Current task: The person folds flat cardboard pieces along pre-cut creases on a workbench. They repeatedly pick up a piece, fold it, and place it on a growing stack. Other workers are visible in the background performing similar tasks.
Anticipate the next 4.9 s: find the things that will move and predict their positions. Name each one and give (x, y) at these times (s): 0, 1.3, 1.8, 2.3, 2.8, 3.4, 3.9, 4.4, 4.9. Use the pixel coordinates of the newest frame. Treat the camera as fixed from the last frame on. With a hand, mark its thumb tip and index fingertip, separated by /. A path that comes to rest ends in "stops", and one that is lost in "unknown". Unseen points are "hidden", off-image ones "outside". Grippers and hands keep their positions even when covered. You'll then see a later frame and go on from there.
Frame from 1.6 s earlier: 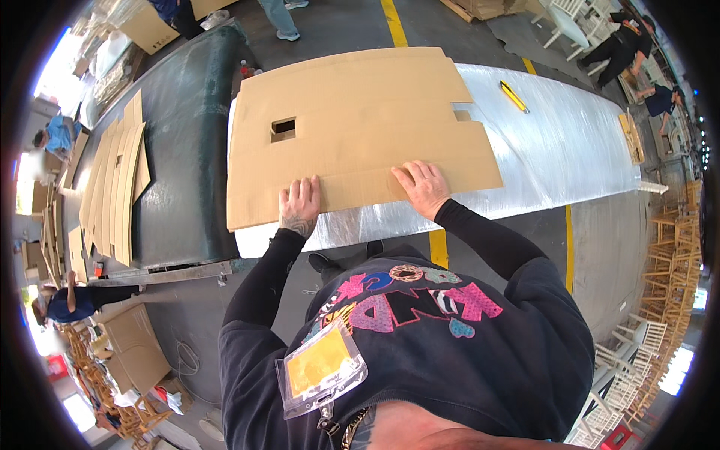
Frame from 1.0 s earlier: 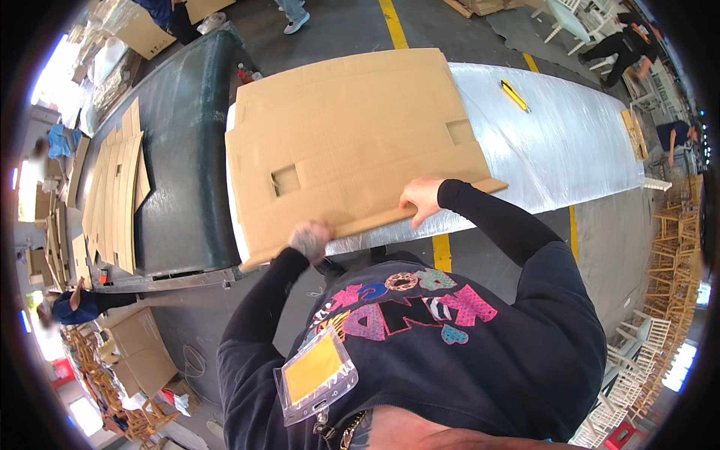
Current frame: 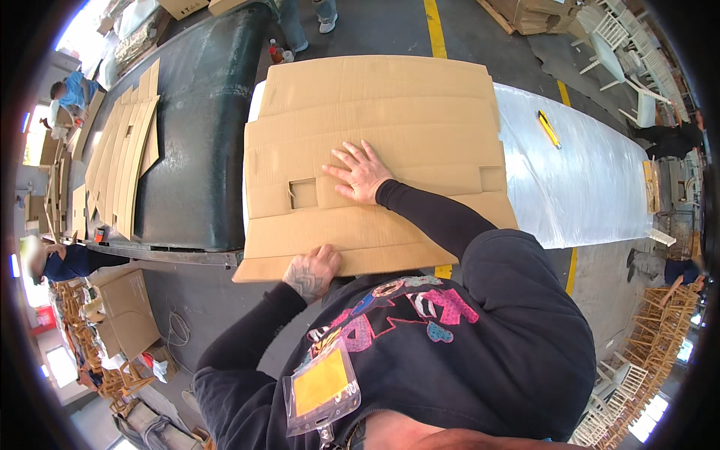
flat die-cut cardboard sheet: (377, 186) (382, 199) (391, 198) (395, 201) (388, 181) (392, 177) (386, 184) (372, 119) (333, 139)
left hand: (327, 273)/(334, 258) (341, 161)/(333, 134) (346, 157)/(342, 135) (338, 176)/(338, 171) (341, 132)/(341, 112) (342, 136)/(345, 112) (347, 139)/(348, 122) (293, 85)/(296, 73) (291, 163)/(286, 162)
right hand: (336, 188)/(324, 166) (400, 159)/(403, 132) (372, 198)/(361, 185) (357, 248)/(335, 237) (362, 190)/(346, 183) (394, 209)/(385, 184) (393, 209)/(389, 187) (400, 140)/(397, 129) (350, 111)/(369, 96)

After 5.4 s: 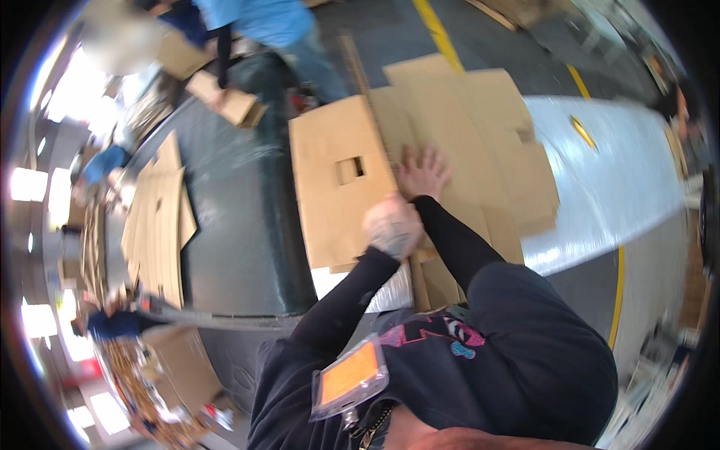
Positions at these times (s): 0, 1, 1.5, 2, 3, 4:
flat die-cut cardboard sheet: (439, 180) (153, 222) (252, 172) stops
flat die-cut cardboard sheet: (338, 180) (338, 180) (427, 180) (443, 180) (450, 173) (464, 214)
stack of flat cardboard sheets: hidden (407, 199) (431, 198) (438, 195) (440, 187) hidden
left hand: (413, 210)/(402, 207) (166, 237)/(172, 247) (312, 212)/(319, 220) (318, 209)/(317, 219) (324, 201)/(308, 214) (395, 266)/(395, 241)
right hand: (400, 164)/(411, 144) (444, 226)/(459, 198) (553, 200)/(568, 200) (551, 203)/(556, 204) (548, 198)/(554, 199) (497, 250)/(488, 231)

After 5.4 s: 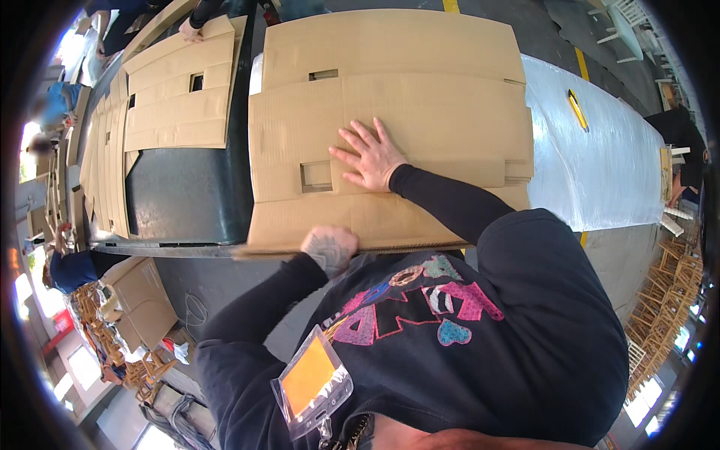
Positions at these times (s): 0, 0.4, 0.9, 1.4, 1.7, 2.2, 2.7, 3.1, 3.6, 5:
flat die-cut cardboard sheet: (388, 163) (389, 159) (397, 172) (400, 171) (392, 168) (393, 172) (399, 171) (394, 137) (407, 162) (109, 170)
left hand: (339, 253)/(342, 247) (343, 253)/(351, 237) (345, 279)/(356, 249) (393, 110)/(380, 82) (389, 109)/(381, 79) (398, 114)/(387, 99) (376, 116)/(371, 87) (366, 68)/(352, 46) (385, 125)/(377, 112) (124, 182)/(122, 180)
right hand: (344, 177)/(331, 149) (343, 173)/(331, 146) (383, 166)/(374, 143) (385, 161)/(388, 130) (381, 161)/(383, 133) (386, 165)/(391, 139) (390, 161)/(392, 134) (392, 173)/(392, 133) (405, 168)/(395, 133) (389, 182)/(397, 166)

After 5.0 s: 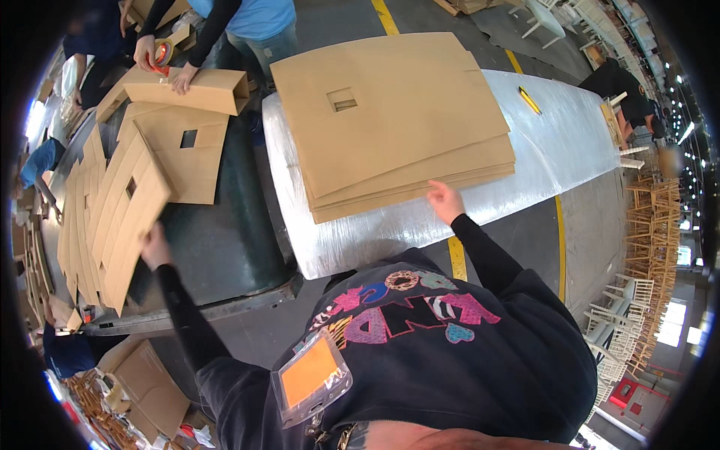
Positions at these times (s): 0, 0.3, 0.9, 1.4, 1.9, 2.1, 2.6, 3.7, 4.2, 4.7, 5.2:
flat die-cut cardboard sheet: (129, 211) (147, 205) stops
flat die-cut cardboard sheet: (388, 107) (388, 123) (393, 136) (391, 136) (389, 140) (395, 154) (398, 151) (399, 169) (404, 184) (407, 186) (410, 199)
stack of flat cardboard sheets: (399, 146) (404, 150) (424, 154) (421, 155) hidden hidden hidden hidden hidden hidden hidden
left hand: (155, 218)/(149, 219) (301, 181)/(283, 180) (322, 174)/(314, 180) (318, 178)/(309, 188) (317, 191)/(285, 198) (364, 230)/(321, 198) (382, 215)/(388, 194) (386, 239)/(385, 237) (400, 251)/(401, 246) (413, 243)/(413, 235) (433, 248)/(432, 240)
right hand: (426, 193)/(428, 180) (499, 138)/(513, 131) (506, 159)/(512, 156) (504, 159)/(508, 160) (515, 161)/(518, 165) (518, 180)/(517, 185) (482, 209)/(491, 175) (484, 223)/(475, 218) (392, 180)/(382, 155) (396, 178)/(386, 158) (392, 168)/(384, 150)

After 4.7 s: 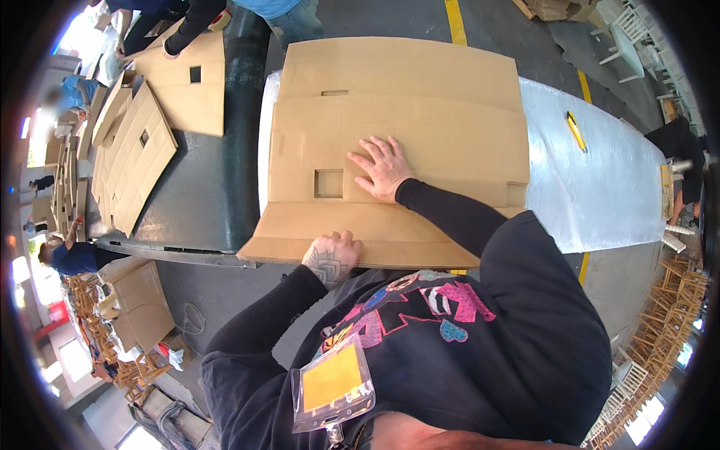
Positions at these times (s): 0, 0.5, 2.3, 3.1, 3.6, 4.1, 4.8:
flat die-cut cardboard sheet: (396, 180) (394, 190) (424, 168) (416, 167) (361, 162) (165, 199) (129, 166)
left hand: (345, 259)/(347, 251) (356, 274)/(361, 264) (414, 113)/(411, 81) (419, 130)/(417, 124) (337, 101)/(324, 100) (138, 258)/(146, 260) (267, 168)/(261, 160)
right hand: (356, 179)/(351, 153) (357, 165)/(352, 143) (393, 133)/(408, 120) (391, 138)/(413, 118) (386, 149)/(393, 122) (364, 197)/(368, 169) (494, 199)/(519, 197)

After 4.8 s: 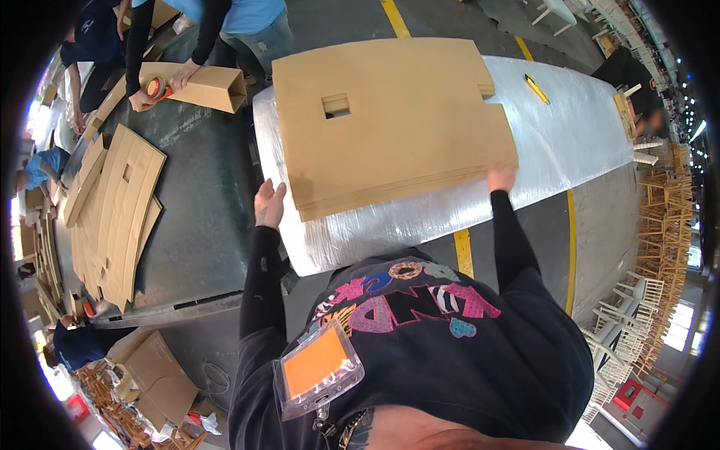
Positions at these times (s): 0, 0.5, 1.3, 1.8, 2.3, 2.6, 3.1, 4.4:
flat die-cut cardboard sheet: (388, 121) (417, 119) (438, 138) (419, 125) (420, 125) (420, 124) (409, 144) (453, 142)
stack of flat cardboard sheets: (394, 137) (415, 132) (404, 133) (398, 133) (398, 133) (398, 133) hidden hidden
left hand: (281, 182)/(267, 178) (295, 179)/(285, 190) (304, 211)/(286, 215) (288, 187)/(280, 193) (289, 177)/(279, 189) (281, 174)/(269, 184) (294, 219)/(292, 219) (337, 208)/(345, 180)
right hand: (490, 156)/(507, 149) (493, 151)/(497, 151) (500, 164)/(506, 165) (492, 159)/(499, 155) (494, 163)/(496, 159) (495, 159)/(496, 157) (472, 194)/(475, 162) (503, 156)/(496, 169)

